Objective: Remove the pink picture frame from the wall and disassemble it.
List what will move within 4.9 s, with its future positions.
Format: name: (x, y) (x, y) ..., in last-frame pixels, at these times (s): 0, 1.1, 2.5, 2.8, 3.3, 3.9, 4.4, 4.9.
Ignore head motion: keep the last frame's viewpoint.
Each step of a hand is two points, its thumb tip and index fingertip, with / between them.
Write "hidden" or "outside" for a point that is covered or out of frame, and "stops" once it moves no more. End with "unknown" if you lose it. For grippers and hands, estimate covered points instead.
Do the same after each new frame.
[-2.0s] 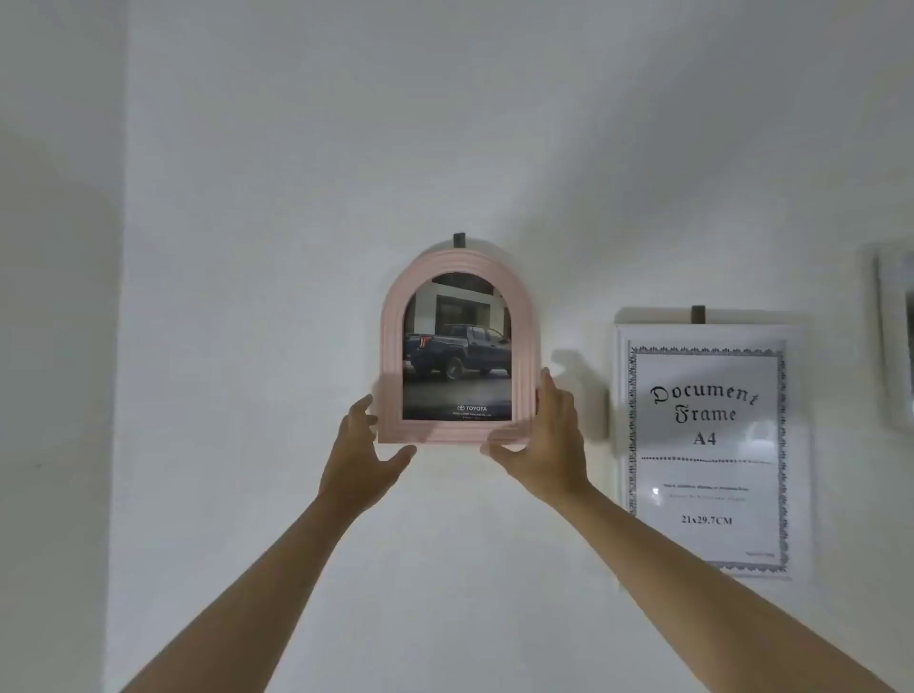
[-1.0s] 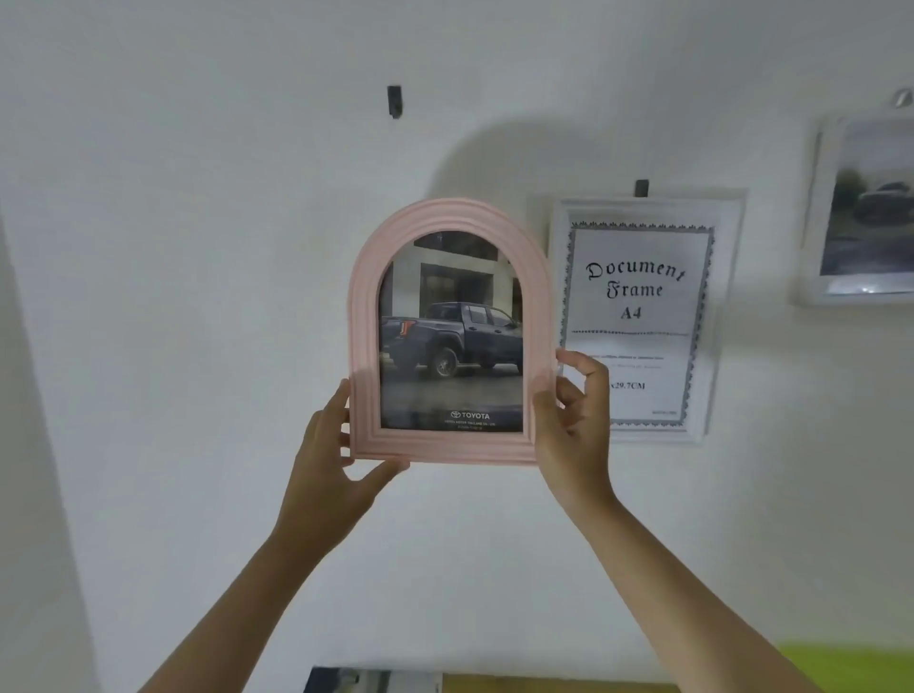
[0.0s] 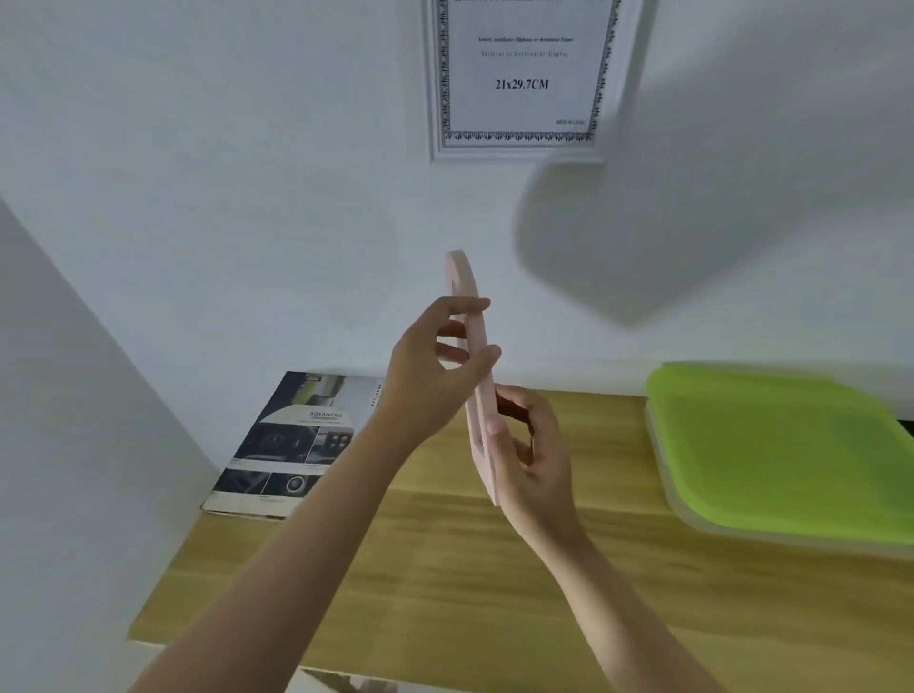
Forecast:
pink arched picture frame: (473, 379) (469, 530) (468, 533) (468, 534) (470, 535) (470, 530) (468, 528) (415, 480)
brown arched backing board: hidden (469, 530) (473, 537) (476, 539) (476, 530) (472, 522) (469, 520) (424, 480)
left hand: (495, 345)/(491, 304) (428, 620)/(400, 547) (440, 604)/(400, 552) (440, 604)/(400, 553) (440, 604)/(392, 549) (433, 592)/(388, 553) (431, 595)/(388, 556) (387, 544)/(345, 515)
right hand: (492, 412)/(491, 393) (495, 558)/(531, 524) (464, 473)/(475, 446) (464, 470)/(475, 444) (469, 459)/(475, 432) (505, 484)/(519, 441) (512, 600)/(543, 541) (458, 540)/(487, 493)

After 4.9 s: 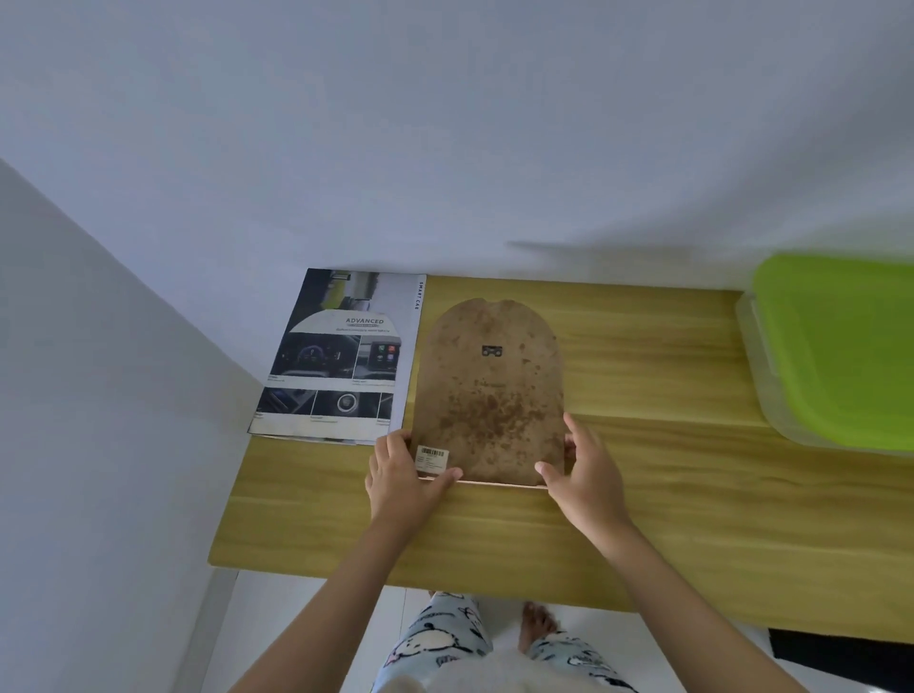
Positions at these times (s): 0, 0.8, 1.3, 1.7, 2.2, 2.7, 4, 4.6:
brown arched backing board: (490, 394) (609, 394) (669, 417) (664, 416) stops
arched blue truck picture with stained white back: hidden (478, 400) (478, 400) (478, 400) (478, 400) (483, 398) (481, 390) (485, 373)
left hand: (462, 467)/(409, 435) (561, 460)/(531, 408) (640, 484)/(600, 439) (639, 484)/(607, 443) (499, 429)/(483, 398) (452, 434)/(435, 390) (452, 432)/(435, 387) (449, 422)/(424, 377)
right hand: (538, 461)/(566, 410) (667, 467)/(693, 421) (738, 478)/(753, 438) (725, 482)/(742, 445) (580, 406)/(587, 383) (521, 365)/(536, 344) (528, 391)/(543, 361) (550, 406)/(564, 368)

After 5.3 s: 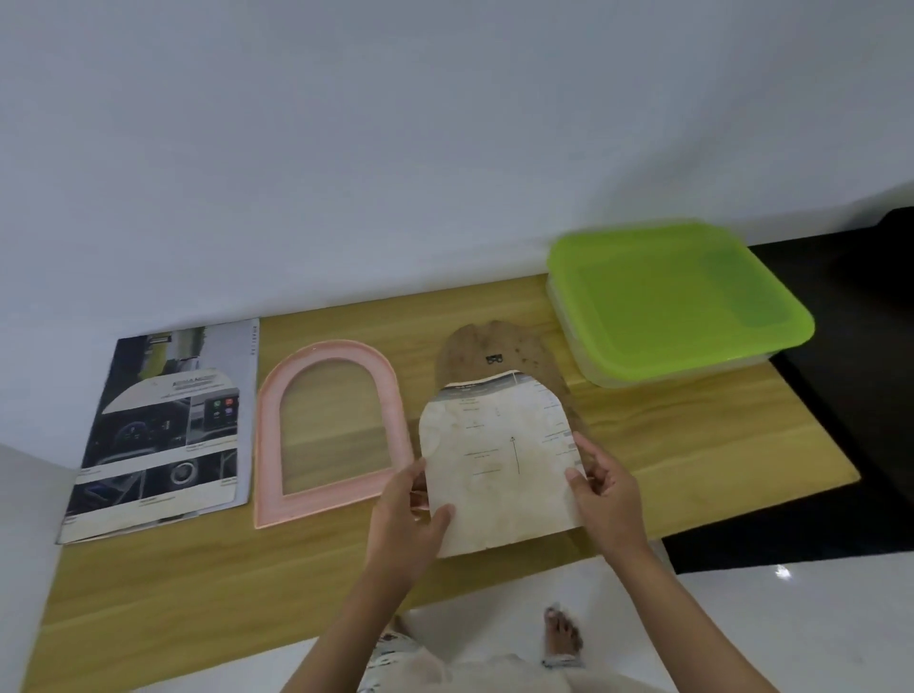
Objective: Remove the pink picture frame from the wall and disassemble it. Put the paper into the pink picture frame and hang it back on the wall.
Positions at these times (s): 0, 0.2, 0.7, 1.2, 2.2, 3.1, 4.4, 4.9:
arched blue truck picture with stained white back: (501, 464) (586, 488) (650, 463) (643, 454) (677, 456) stops
arched car brochure cutout with dashboard photos: (160, 451) (160, 451) (160, 451) (160, 451) (160, 451) (177, 455) (152, 444) (312, 443)
left hand: (451, 510)/(436, 464) (551, 535)/(540, 498) (640, 503)/(616, 464) (644, 489)/(617, 455) (189, 514)/(172, 496) (111, 526)/(79, 509) (91, 525)/(69, 498) (232, 511)/(225, 481)
right hand: (570, 471)/(571, 434) (667, 496)/(666, 461) (733, 485)/(738, 448) (724, 472)/(737, 436) (304, 445)/(313, 412) (195, 413)/(212, 371) (211, 446)/(200, 382) (372, 439)/(372, 412)

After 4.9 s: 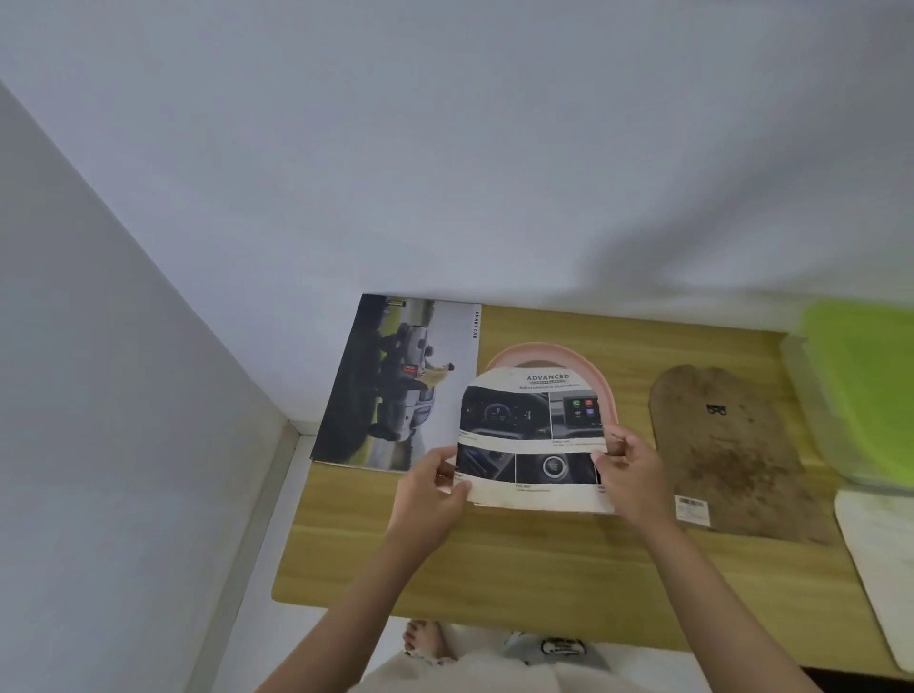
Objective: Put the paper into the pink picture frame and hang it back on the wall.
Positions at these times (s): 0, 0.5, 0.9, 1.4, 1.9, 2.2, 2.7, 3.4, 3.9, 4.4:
brown arched backing board: (730, 454) (730, 454) (730, 454) (730, 454) (730, 454) (725, 452) (724, 450) (553, 428) (546, 427) (545, 428)
arched car brochure cutout with dashboard photos: (531, 437) (550, 428) (546, 431) (548, 428) (551, 429) (551, 429) (551, 429) hidden hidden hidden
left hand: (466, 479)/(459, 449) (494, 468)/(485, 438) (494, 474)/(483, 449) (522, 470)/(513, 448) (696, 499)/(671, 475) (704, 508)/(670, 479) (685, 501)/(654, 460) (505, 474)/(484, 438) (488, 478)/(479, 441) (482, 467)/(477, 449)
right hand: (597, 453)/(598, 426) (603, 460)/(611, 422) (602, 464)/(606, 423) (628, 462)/(628, 422) (797, 485)/(809, 461) (792, 484)/(804, 463) (806, 481)/(814, 459) (621, 448)/(632, 423) (604, 454)/(619, 429) (599, 460)/(616, 434)

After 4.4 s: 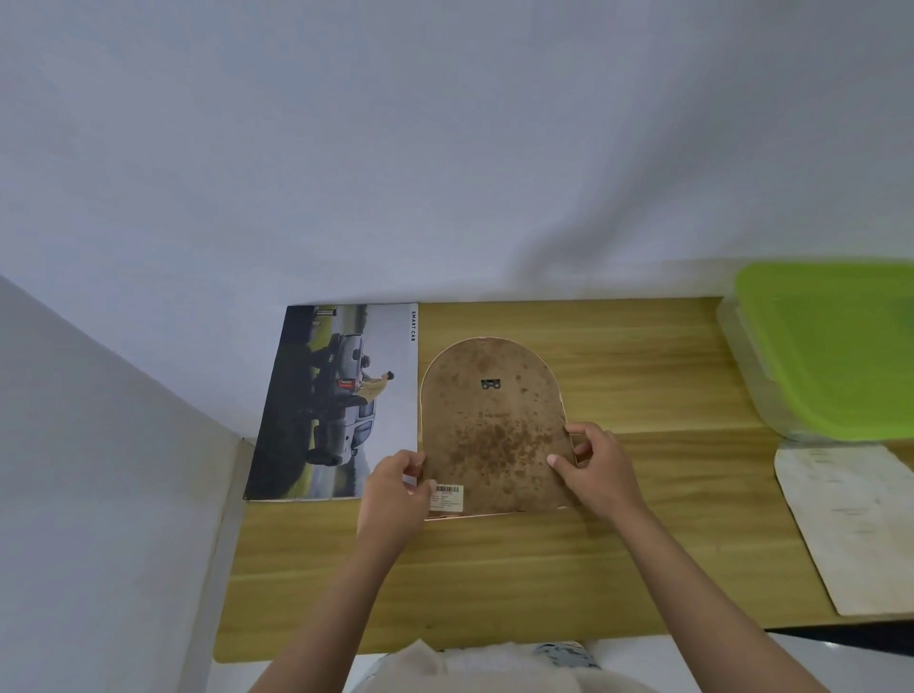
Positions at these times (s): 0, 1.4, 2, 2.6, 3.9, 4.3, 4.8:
pink arched picture frame: (493, 429) (493, 429) (493, 429) (493, 429) (513, 347) (497, 326) (476, 327)
brown arched backing board: (493, 429) (495, 427) (496, 427) (496, 427) (512, 346) hidden hidden
left hand: (430, 481)/(424, 462) (473, 492)/(429, 443) (476, 402)/(446, 360) (476, 401)/(445, 360) (453, 415)/(452, 366) (494, 419)/(494, 364) (465, 416)/(428, 364)
right hand: (548, 455)/(563, 426) (532, 480)/(560, 417) (522, 374)/(524, 351) (520, 378)/(525, 345) (524, 369)/(536, 330) (484, 314)/(527, 239) (555, 321)/(572, 265)

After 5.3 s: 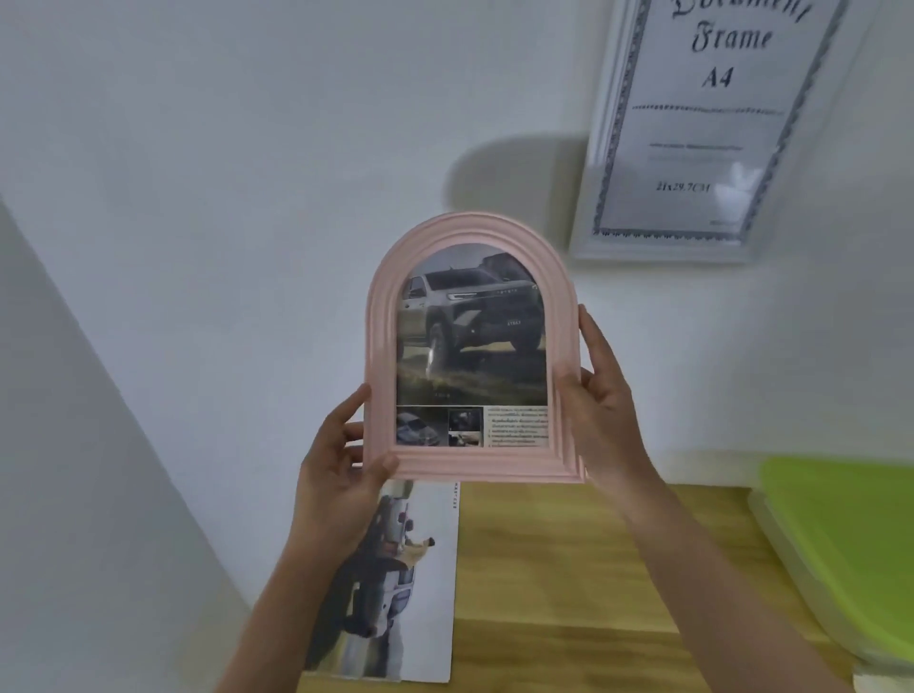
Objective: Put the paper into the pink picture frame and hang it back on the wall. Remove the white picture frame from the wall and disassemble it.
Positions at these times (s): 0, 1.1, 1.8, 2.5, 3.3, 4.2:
pink arched picture frame: (473, 350) outside stops
arched car brochure cutout with dashboard photos: (473, 347) outside outside stops
white A4 document frame: (710, 107) (710, 107) (710, 107) (710, 107) (714, 100) (711, 364)
left hand: (401, 455)/(375, 391) (313, 54)/outside (321, 73)/outside (500, 138)/(471, 75) (599, 213)/(618, 174) (636, 406)/(626, 370)
right hand: (558, 361)/(575, 304) outside (479, 42)/outside (610, 123)/(663, 37) (776, 189)/(836, 129) (813, 383)/(834, 343)

